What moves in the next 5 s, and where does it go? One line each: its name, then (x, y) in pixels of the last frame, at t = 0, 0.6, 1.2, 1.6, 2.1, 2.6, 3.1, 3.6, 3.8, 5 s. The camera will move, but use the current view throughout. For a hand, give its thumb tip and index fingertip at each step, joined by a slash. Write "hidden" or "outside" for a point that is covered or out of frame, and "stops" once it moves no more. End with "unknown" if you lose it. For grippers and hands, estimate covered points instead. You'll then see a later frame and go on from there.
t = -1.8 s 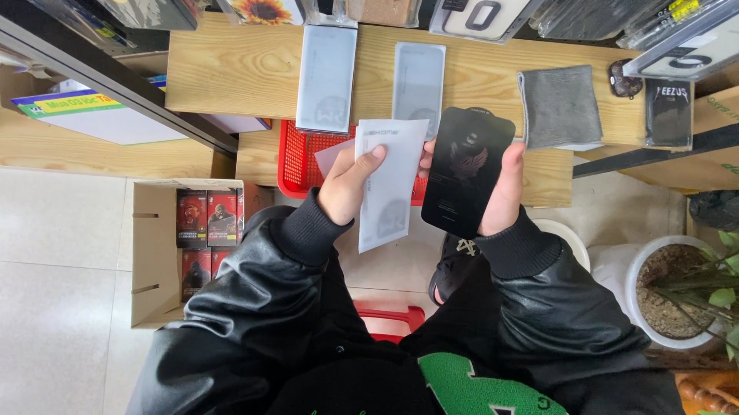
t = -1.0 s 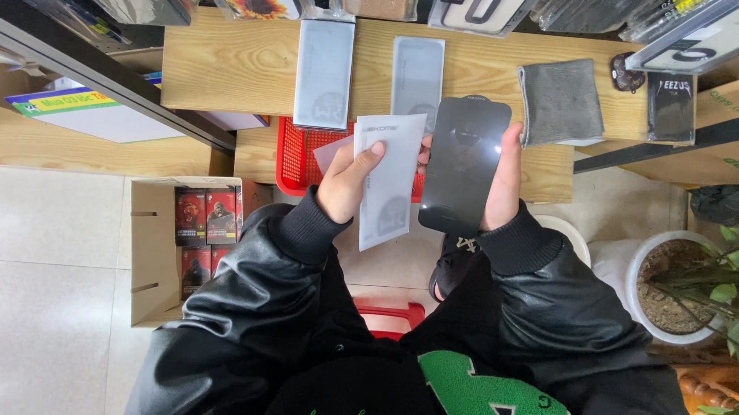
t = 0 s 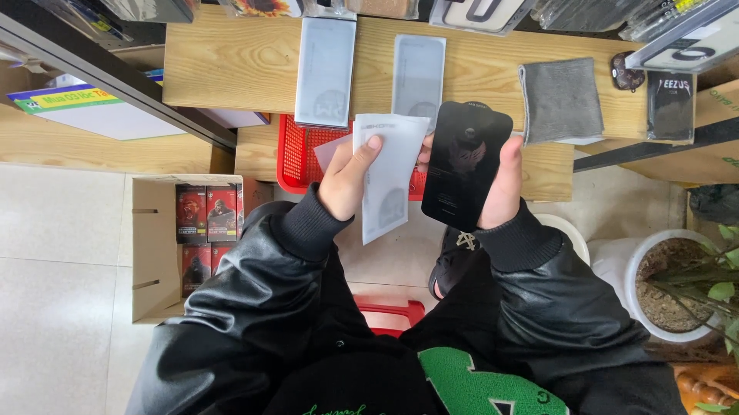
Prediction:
black glass screen protector: (466, 166) (468, 164) (486, 152) (508, 131) (484, 135) (463, 144) (413, 140) hidden hidden hidden
white translucent sleeve with logo: (388, 175) (401, 159) (393, 193) (388, 192) (394, 164) (402, 176) (391, 193) (395, 198) (398, 197) (377, 175)
left hand: (379, 130)/(404, 146) (402, 156)/(402, 156) (401, 158)/(412, 150) (405, 154)/(406, 154) (405, 157)/(410, 154) (415, 170)/(420, 166) (406, 149)/(409, 152) (407, 146)/(410, 153) (410, 147)/(414, 148) (329, 108)/(345, 131)
right hand: (521, 138)/(429, 137) (516, 164)/(469, 102) (547, 133)/(507, 79) (584, 114)/(557, 78) (554, 107)/(534, 96) (502, 117)/(523, 102) (411, 168)/(428, 119) (412, 174)/(417, 145) (418, 171)/(421, 147) (375, 223)/(382, 239)

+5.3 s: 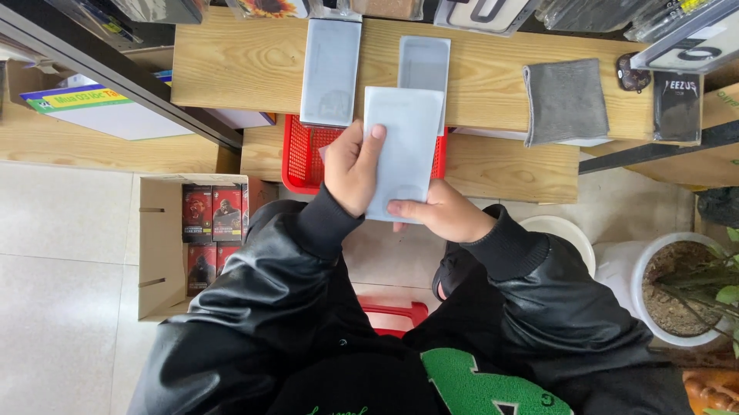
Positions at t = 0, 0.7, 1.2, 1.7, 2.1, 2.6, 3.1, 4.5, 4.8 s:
white translucent sleeve with logo: (402, 153) (427, 186) (419, 208) (371, 166) (410, 122) (319, 68) (328, 73) stops
white translucent sleeve with logo: (424, 71) (424, 71) (424, 71) (424, 71) (424, 71) (424, 71) (425, 104) (444, 119) (417, 162)
left hand: (372, 127)/(378, 146) (418, 162)/(404, 175) (429, 162)/(413, 178) (318, 98)/(338, 120) (400, 147)/(395, 126) (307, 90)/(281, 54) (317, 100)/(316, 84) (392, 101)/(367, 68) (376, 112)/(417, 110)
right hand: (382, 205)/(381, 218) (444, 142)/(441, 158) (431, 148)/(436, 172) (379, 215)/(383, 236) (407, 164)/(410, 184) (445, 122)/(449, 143) (428, 122)/(441, 132) (457, 141)/(457, 142) (434, 193)/(431, 198)

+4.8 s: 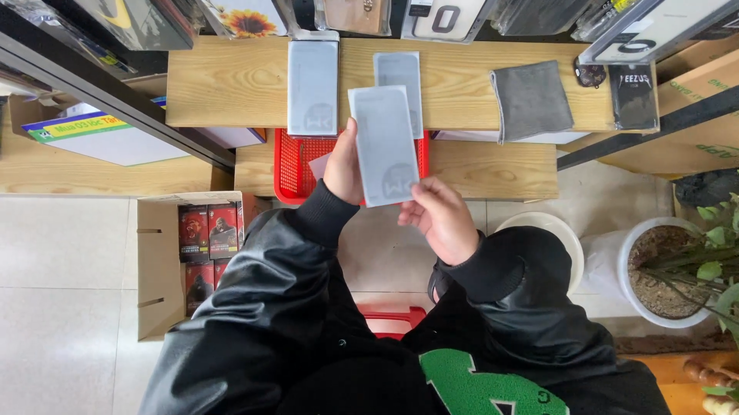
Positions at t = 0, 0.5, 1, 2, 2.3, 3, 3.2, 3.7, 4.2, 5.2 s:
white translucent sleeve with logo: (385, 145) (353, 160) (354, 179) (377, 182) (396, 189) (435, 231) (434, 236) (432, 251) (408, 246) (333, 185)
black glass screen protector: hidden hidden (389, 121) (383, 112) (417, 143) (457, 178) (458, 178) (505, 163) (436, 199) (391, 206)
left hand: (354, 114)/(393, 112) (332, 126)/(394, 124) (353, 154)/(419, 165) (389, 166)/(416, 160) (418, 201)/(434, 198) (430, 237)/(461, 232) (426, 238)/(460, 237) (431, 248)/(465, 253) (404, 198)/(458, 211) (362, 166)/(399, 162)
right hand: (415, 187)/(413, 192) (388, 212)/(388, 228) (378, 220)/(382, 224) (386, 225)/(374, 215) (453, 178)/(419, 156) (497, 169)/(446, 139) (503, 159)/(450, 136) (590, 118)/(531, 97) (495, 138)/(443, 124) (415, 203)/(396, 151)

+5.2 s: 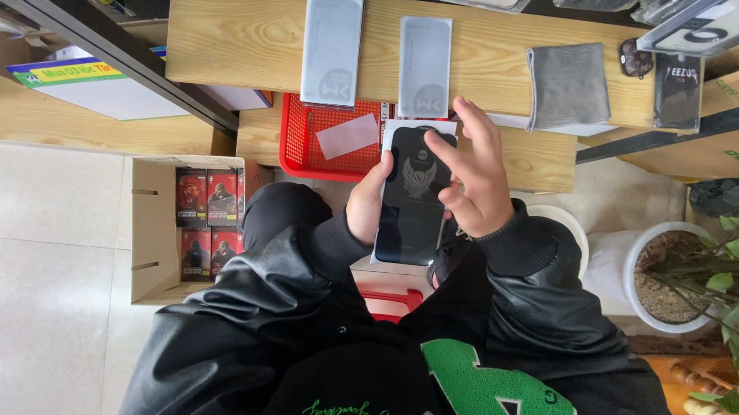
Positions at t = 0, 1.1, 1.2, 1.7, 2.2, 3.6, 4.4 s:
white translucent sleeve with logo: (410, 194) (395, 180) (399, 189) (404, 190) (393, 178) (391, 178) (411, 198)
black glass screen protector: (415, 196) (396, 180) (402, 190) (407, 194) (396, 180) (396, 176) (414, 208)
left hand: (388, 150)/(427, 148) (362, 133)/(416, 133) (375, 135)/(426, 135) (377, 137)/(411, 134) (362, 126)/(417, 137) (358, 126)/(420, 132) (410, 162)/(430, 152)
right hand: (443, 196)/(425, 136) (411, 241)/(382, 192) (424, 221)/(396, 167) (442, 207)/(436, 136) (391, 268)/(359, 220) (385, 259)/(356, 208) (430, 204)/(423, 136)

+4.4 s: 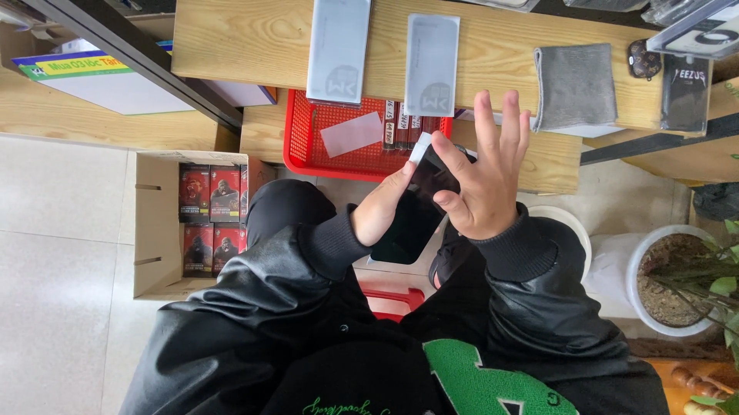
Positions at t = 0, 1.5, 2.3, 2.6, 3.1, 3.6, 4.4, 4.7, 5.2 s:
white translucent sleeve with logo: (416, 196) (377, 152) (359, 145) (361, 156) (357, 152) (359, 153) (373, 164) (394, 174) (416, 180)
black glass screen protector: (418, 205) (377, 149) (358, 135) (369, 142) (355, 144) (366, 145) (393, 164) (412, 189) (421, 201)
left hand: (415, 159)/(435, 150) (336, 113)/(402, 115) (314, 110)/(370, 90) (324, 113)/(382, 97) (296, 102)/(373, 88) (318, 109)/(341, 74) (384, 135)/(381, 87) (414, 178)/(420, 105) (449, 230)/(447, 138)
right hand: (435, 201)/(429, 133) (424, 242)/(407, 162) (408, 268)/(381, 203) (402, 269)/(375, 215) (428, 255)/(407, 193) (420, 267)/(392, 210) (416, 271)/(386, 216) (435, 242)/(407, 186) (457, 215)/(444, 148)

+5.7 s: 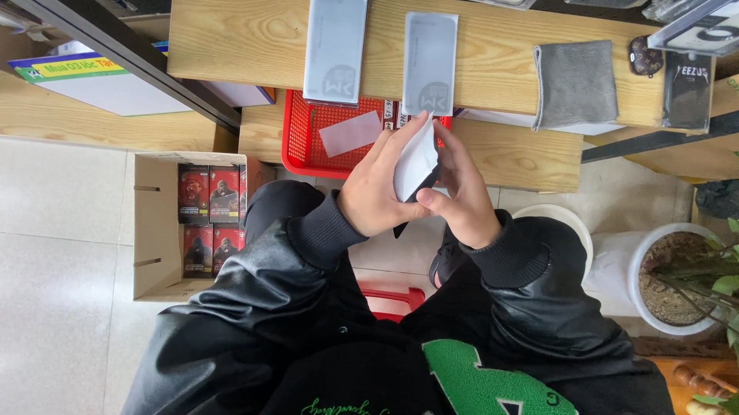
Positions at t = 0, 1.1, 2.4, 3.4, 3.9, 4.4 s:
white translucent sleeve with logo: (413, 164) (389, 160) (391, 160) (387, 161) (395, 156) (398, 168)
black glass screen protector: (420, 191) (470, 180) (474, 171) (474, 175) stops
left hand: (442, 208)/(421, 116) (387, 143)/(416, 112) (401, 134)/(401, 157) (397, 139)/(394, 162) (404, 138)/(402, 169) (406, 150)/(396, 181)
right hand: (418, 197)/(437, 126) (530, 160)/(445, 151) (522, 145)/(449, 138) (532, 144)/(448, 143) (532, 160)/(444, 147) (526, 163)/(457, 145)

